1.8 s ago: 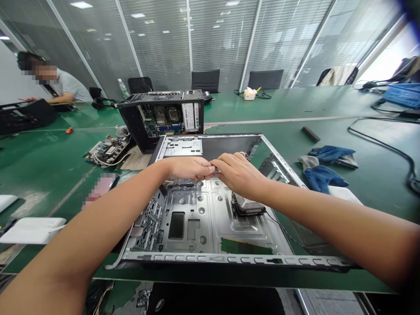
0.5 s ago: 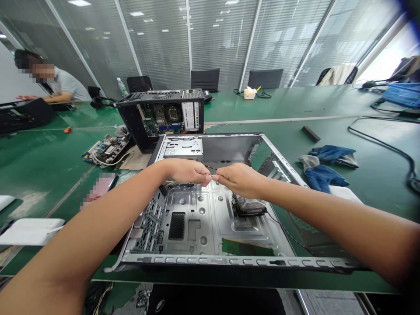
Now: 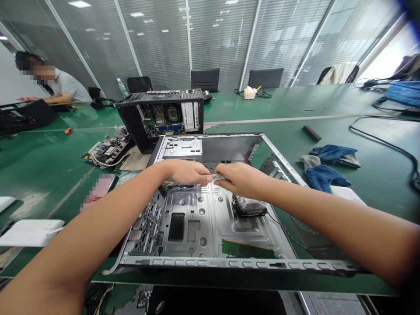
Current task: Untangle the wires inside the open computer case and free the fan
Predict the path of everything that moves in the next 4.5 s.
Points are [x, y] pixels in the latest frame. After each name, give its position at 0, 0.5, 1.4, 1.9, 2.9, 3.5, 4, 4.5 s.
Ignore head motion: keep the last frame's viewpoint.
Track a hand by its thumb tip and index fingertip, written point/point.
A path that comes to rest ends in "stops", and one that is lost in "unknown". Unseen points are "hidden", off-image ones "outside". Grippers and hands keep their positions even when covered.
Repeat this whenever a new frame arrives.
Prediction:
right hand: [216, 181]/[221, 180] [217, 175]/[224, 180] [215, 185]/[223, 188] [214, 181]/[219, 184] [214, 182]/[226, 190] [214, 183]/[225, 192] [216, 184]/[220, 183] [215, 180]/[221, 185]

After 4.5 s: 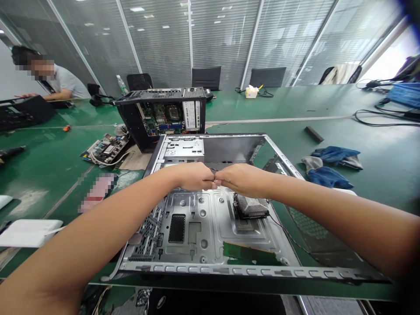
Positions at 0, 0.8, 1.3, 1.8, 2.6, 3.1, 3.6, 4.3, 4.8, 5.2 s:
left hand: [216, 187]/[208, 190] [209, 187]/[208, 193] [208, 187]/[207, 193] [205, 188]/[204, 194] stops
right hand: [217, 182]/[223, 187] [215, 186]/[219, 185] [216, 180]/[218, 184] [213, 184]/[218, 185] [216, 185]/[216, 183] [221, 178]/[221, 180] [224, 179]/[222, 181] [226, 177]/[223, 180] [224, 179]/[222, 182] [216, 180]/[221, 183]

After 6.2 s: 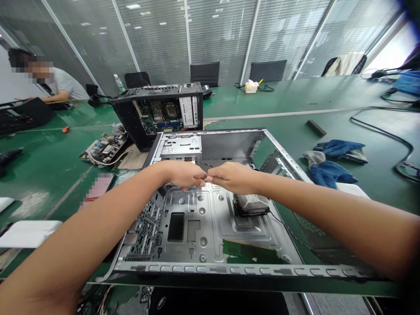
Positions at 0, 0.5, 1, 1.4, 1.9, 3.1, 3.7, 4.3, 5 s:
right hand: [207, 179]/[215, 186] [210, 181]/[213, 184] [208, 179]/[217, 186] [207, 177]/[214, 187] [208, 180]/[215, 186] [216, 176]/[212, 180] [208, 180]/[213, 183] [206, 183]/[214, 186] [210, 184]/[211, 181]

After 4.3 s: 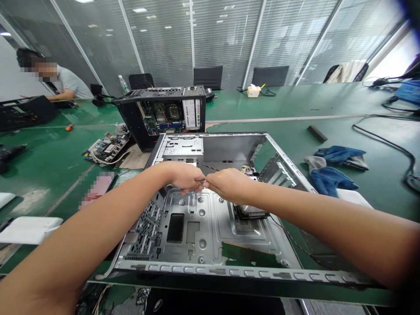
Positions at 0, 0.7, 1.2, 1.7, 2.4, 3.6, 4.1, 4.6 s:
right hand: [207, 184]/[215, 188] [210, 186]/[212, 183] [208, 184]/[215, 186] [206, 182]/[211, 187] [216, 177]/[212, 181] [214, 179]/[216, 183] [214, 180]/[214, 183] [211, 182]/[213, 183]

